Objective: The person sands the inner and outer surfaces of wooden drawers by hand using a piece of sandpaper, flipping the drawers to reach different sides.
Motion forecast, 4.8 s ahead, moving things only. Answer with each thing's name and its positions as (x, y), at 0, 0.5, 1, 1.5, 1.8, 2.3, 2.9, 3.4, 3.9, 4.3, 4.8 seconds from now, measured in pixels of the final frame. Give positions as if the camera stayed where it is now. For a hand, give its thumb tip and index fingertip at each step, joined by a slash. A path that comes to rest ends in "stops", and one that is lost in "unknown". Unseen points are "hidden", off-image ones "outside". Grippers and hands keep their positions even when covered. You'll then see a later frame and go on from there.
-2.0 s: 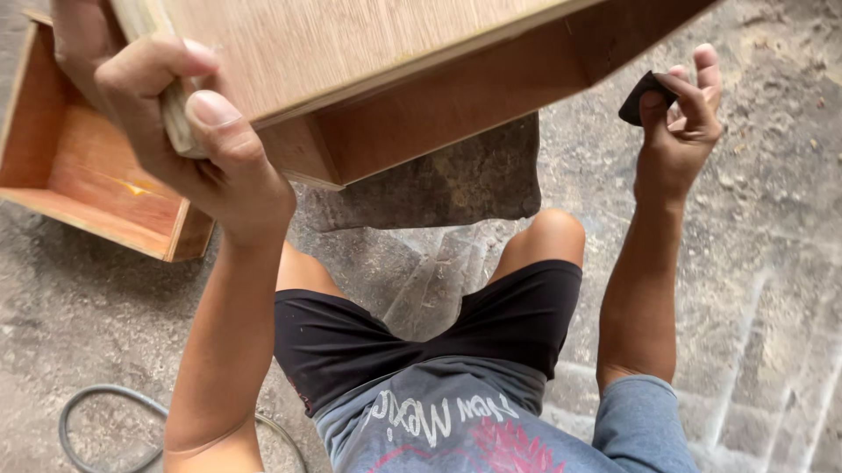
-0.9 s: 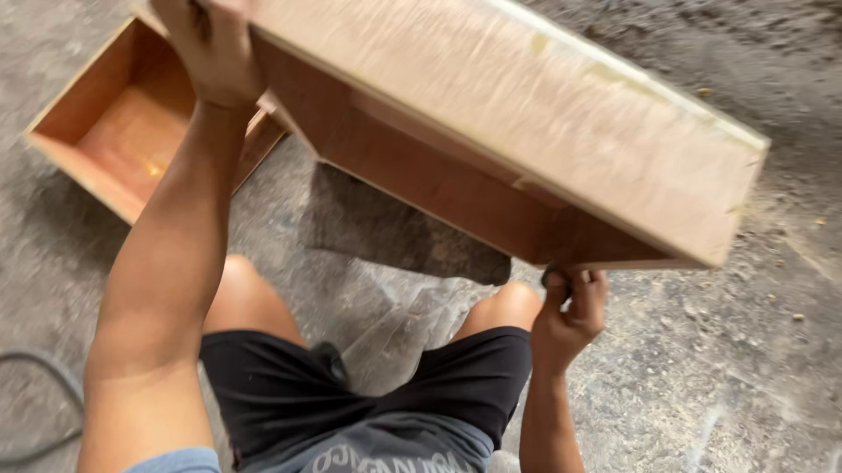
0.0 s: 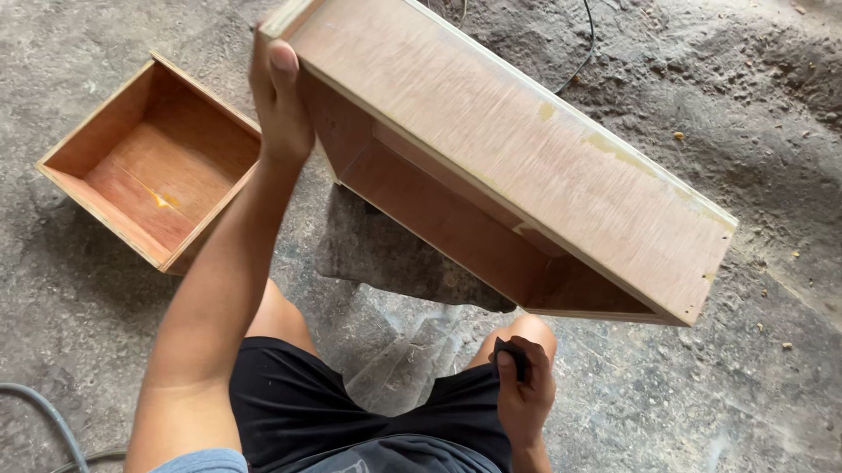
large plywood drawer: (487, 171) (507, 177) (497, 176) (460, 165) (453, 159) (467, 167) (478, 163) (479, 163) (461, 167) (459, 166) (459, 174)
dark piece of sandpaper: (510, 356) (483, 297) (407, 169) hidden hidden hidden hidden hidden hidden hidden hidden
left hand: (276, 50)/(300, 18) (337, 149)/(330, 137) (336, 172)/(332, 152) (334, 172)/(329, 153) (333, 166)/(325, 145) (335, 171)/(329, 152) (341, 173)/(335, 143) stops
right hand: (504, 355)/(513, 342) (479, 288)/(483, 280) (407, 180)/(401, 166) (392, 165)/(392, 155) (393, 164)/(397, 156) (381, 161)/(383, 153) (380, 164)/(382, 152) (378, 166)/(378, 154) (384, 164)/(386, 151) (386, 169)/(392, 160) (386, 164)/(389, 148)

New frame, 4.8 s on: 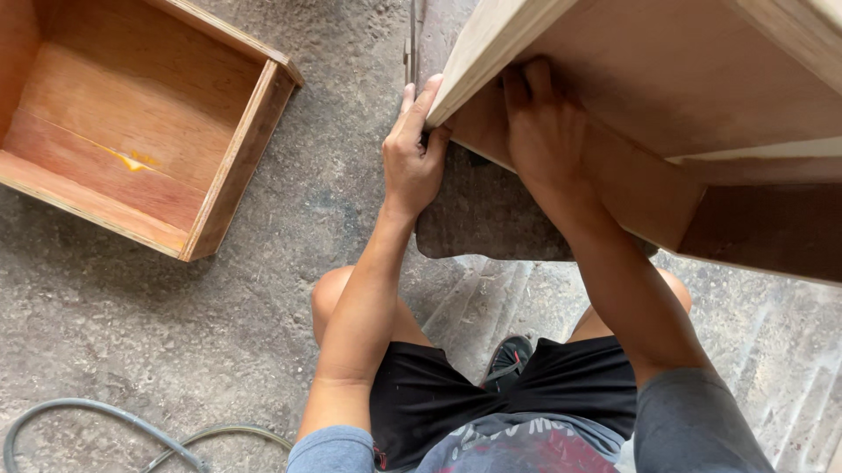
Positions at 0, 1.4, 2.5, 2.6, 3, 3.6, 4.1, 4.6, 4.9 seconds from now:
large plywood drawer: (658, 112) (703, 117) (676, 112) (672, 114) (671, 107) (668, 119) (659, 121) (666, 111) (674, 104)
right hand: (504, 94)/(507, 69) (619, 168)/(608, 141) (500, 90)/(494, 68) (488, 88)/(486, 78) (500, 100)/(497, 81) (500, 96)/(502, 81) (500, 98)/(502, 80) (512, 91)/(514, 73) (495, 86)/(497, 78)

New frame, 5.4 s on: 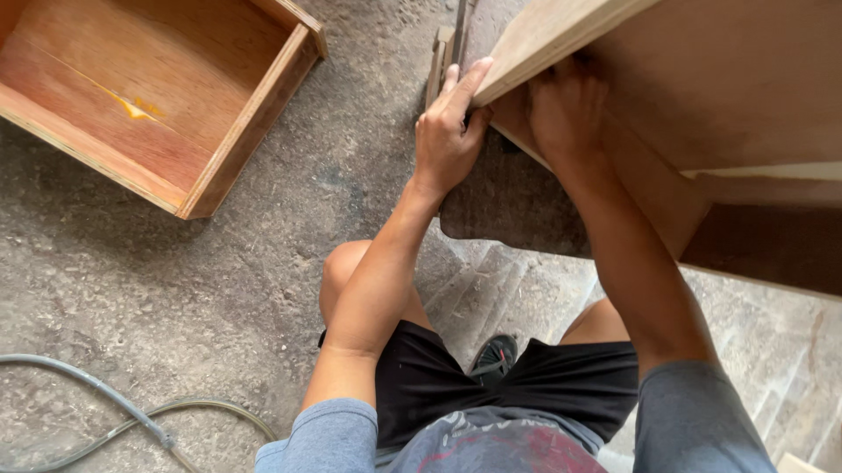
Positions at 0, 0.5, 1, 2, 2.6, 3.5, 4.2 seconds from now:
large plywood drawer: (684, 125) (687, 127) (711, 153) (673, 127) (665, 51) (670, 84) (670, 84)
dark piece of sandpaper: hidden (593, 106) (566, 83) (725, 311) (800, 181) (570, 297) (587, 286)
left hand: (482, 107)/(483, 58) (489, 109)/(488, 60) (496, 99)/(487, 64) (542, 95)/(521, 74) (565, 104)/(549, 97) (574, 298)/(578, 264) (588, 291)/(570, 276)
right hand: (537, 81)/(537, 70) (592, 116)/(589, 97) (564, 104)/(560, 82) (719, 311)/(736, 303) (821, 168)/(833, 154) (565, 288)/(560, 277) (593, 300)/(567, 281)

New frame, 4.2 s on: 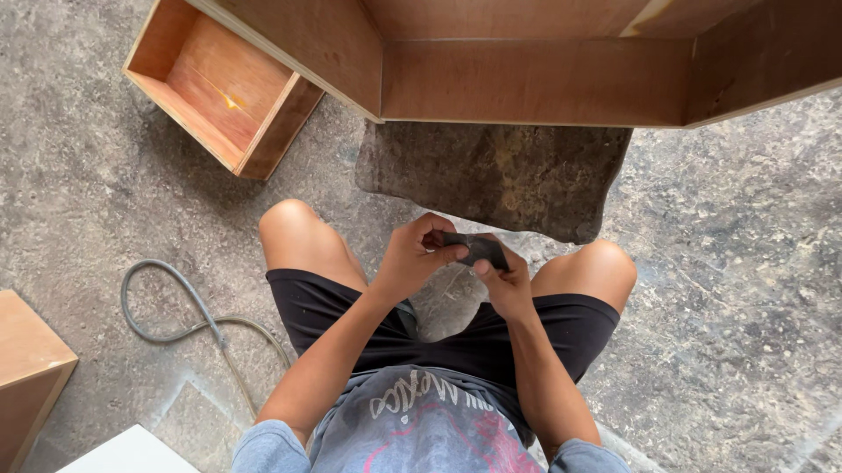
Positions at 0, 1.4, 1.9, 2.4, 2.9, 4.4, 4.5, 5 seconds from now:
large plywood drawer: (539, 39) (523, 5) (498, 19) (516, 9) (512, 28) (487, 31) (494, 36) (459, 32)
left hand: (464, 249)/(454, 234) outside outside outside outside outside outside outside
right hand: (481, 264)/(470, 246) (424, 93)/(429, 77) (501, 101)/(503, 86) (569, 77)/(566, 74) (393, 124)/(391, 115) (471, 113)/(459, 102) (402, 93)/(405, 79) (459, 106)/(460, 87)

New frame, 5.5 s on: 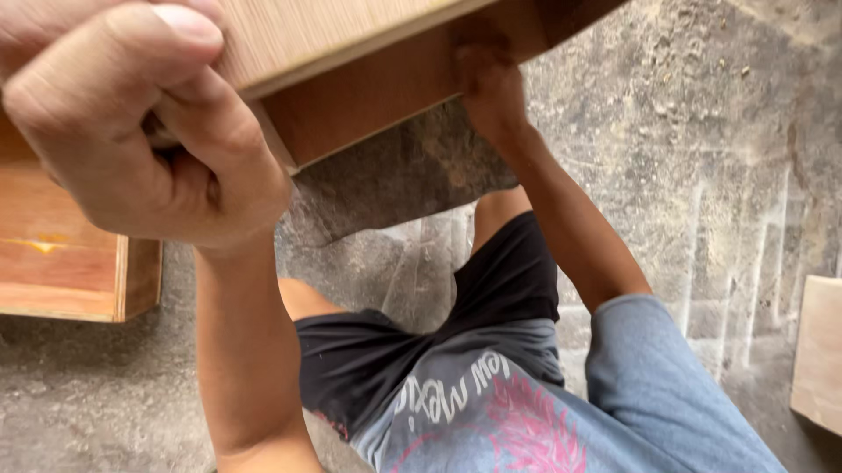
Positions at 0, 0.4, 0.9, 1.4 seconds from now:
large plywood drawer: (362, 39) (376, 18) (398, 1) outside
left hand: (155, 47)/(170, 35) (174, 59)/(177, 44) (141, 54)/(161, 38) (126, 57)/(142, 30)
right hand: (469, 72)/(457, 58) (492, 19)/(487, 29) (490, 9)/(488, 10) (445, 59)/(437, 56)

